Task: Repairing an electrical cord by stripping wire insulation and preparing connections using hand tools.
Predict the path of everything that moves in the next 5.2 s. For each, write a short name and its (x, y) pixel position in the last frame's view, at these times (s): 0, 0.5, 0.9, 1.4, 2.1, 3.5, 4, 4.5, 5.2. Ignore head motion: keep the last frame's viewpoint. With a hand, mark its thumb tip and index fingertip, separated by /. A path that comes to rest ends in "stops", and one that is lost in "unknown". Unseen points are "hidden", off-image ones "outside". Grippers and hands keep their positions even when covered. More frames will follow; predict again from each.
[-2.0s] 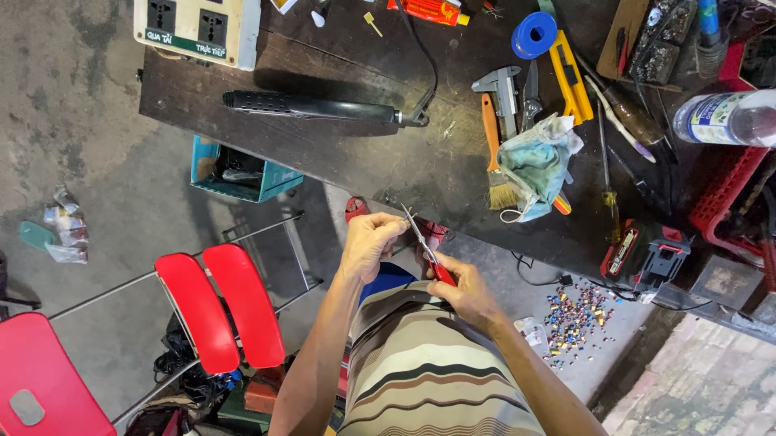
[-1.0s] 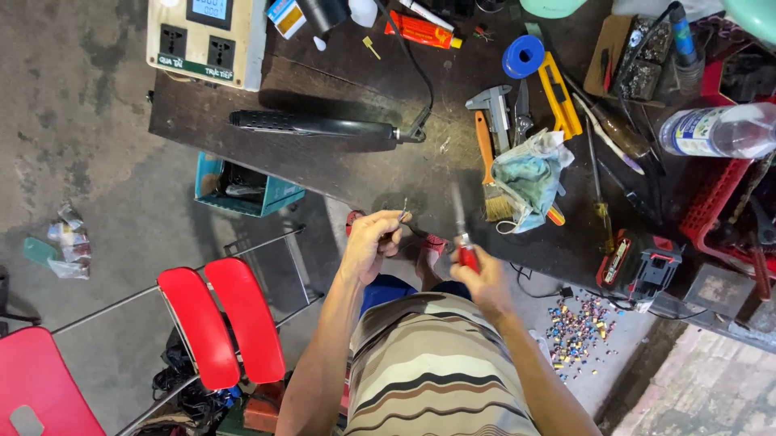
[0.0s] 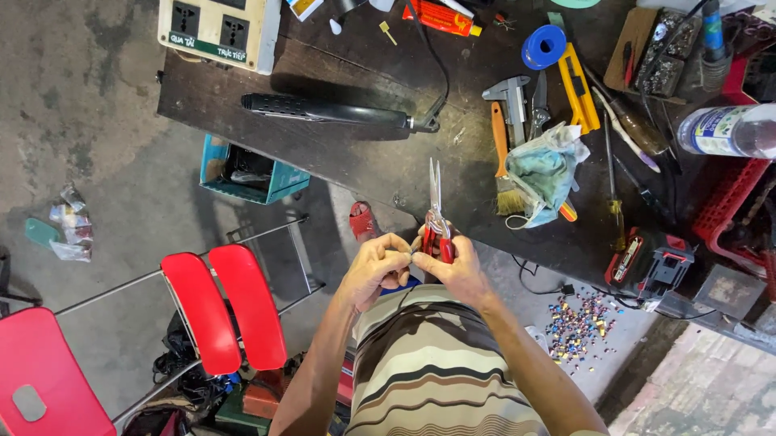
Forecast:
red-handled snips: (436, 223) (465, 232) (428, 266) (466, 262) (428, 293) (601, 187) (591, 187) stops
thin black wire: (410, 257) (387, 262) (404, 274) (383, 292) (402, 287) (410, 283) (406, 295) (398, 308) (372, 292)
left hand: (411, 259)/(412, 254) (387, 258)/(388, 259) (403, 276)/(400, 280) (385, 288)/(390, 294) (398, 292)/(403, 299) (414, 288)/(421, 270) (400, 305)/(400, 283) (396, 309)/(401, 294) (370, 298)/(379, 294)
right hand: (415, 256)/(421, 235) (436, 252)/(437, 241) (402, 277)/(405, 253) (432, 269)/(432, 255) (410, 290)/(412, 279) (562, 208)/(601, 202) (428, 292)/(424, 290) (415, 304)/(415, 300) (376, 263)/(396, 277)

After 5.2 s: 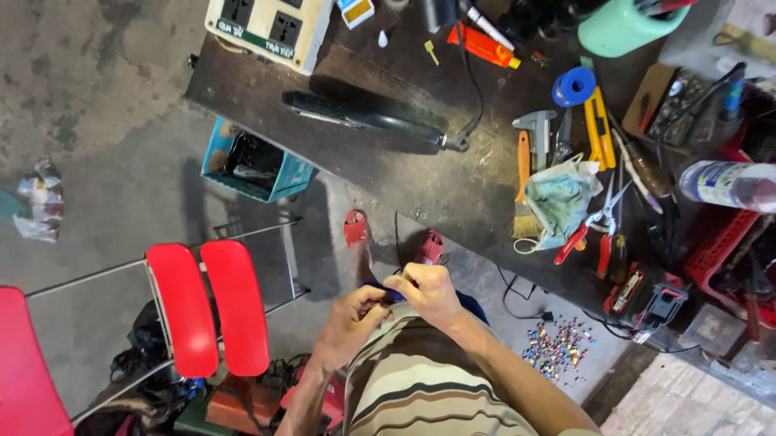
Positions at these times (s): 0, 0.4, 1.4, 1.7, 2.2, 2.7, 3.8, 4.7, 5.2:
thin black wire: (387, 302) (344, 273) (360, 252) (383, 302) (407, 347) (397, 398) (384, 358) (372, 331) (371, 314)
left hand: (384, 307)/(393, 304) (342, 277)/(346, 275) (355, 258)/(360, 253) (377, 301)/(380, 303) (405, 344)/(404, 344) (400, 406)/(401, 404) (371, 355)/(371, 357) (365, 326)/(360, 325) (363, 314)/(360, 320)
right hand: (394, 272)/(411, 289) (406, 233)/(400, 204) (418, 301)/(419, 299) (389, 310)/(396, 307) (418, 372)/(416, 352) (403, 402)/(390, 411) (396, 386)/(389, 370) (381, 354)/(374, 343) (366, 327)/(372, 323)

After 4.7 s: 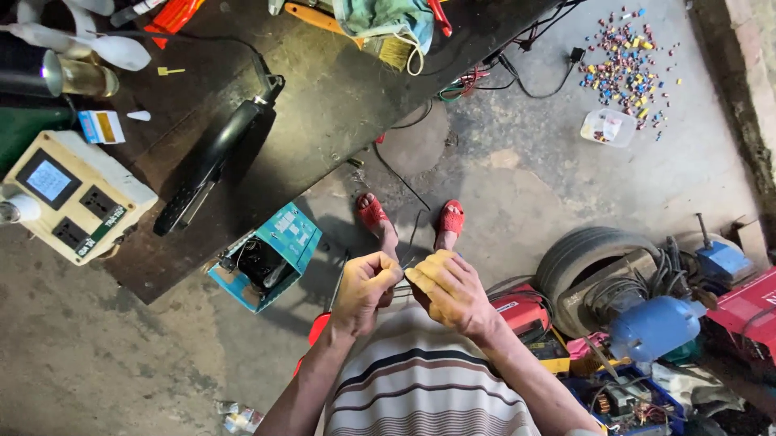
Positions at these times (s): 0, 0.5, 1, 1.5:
thin black wire: (404, 271) (391, 263) (371, 268) (297, 203)
left hand: (403, 272)/(397, 277) (386, 269)/(388, 276) (369, 270)/(364, 279) (300, 206)/(306, 191)
right hand: (418, 279)/(410, 278) (401, 273)/(402, 266) (383, 272)/(382, 275) (404, 211)/(401, 224)

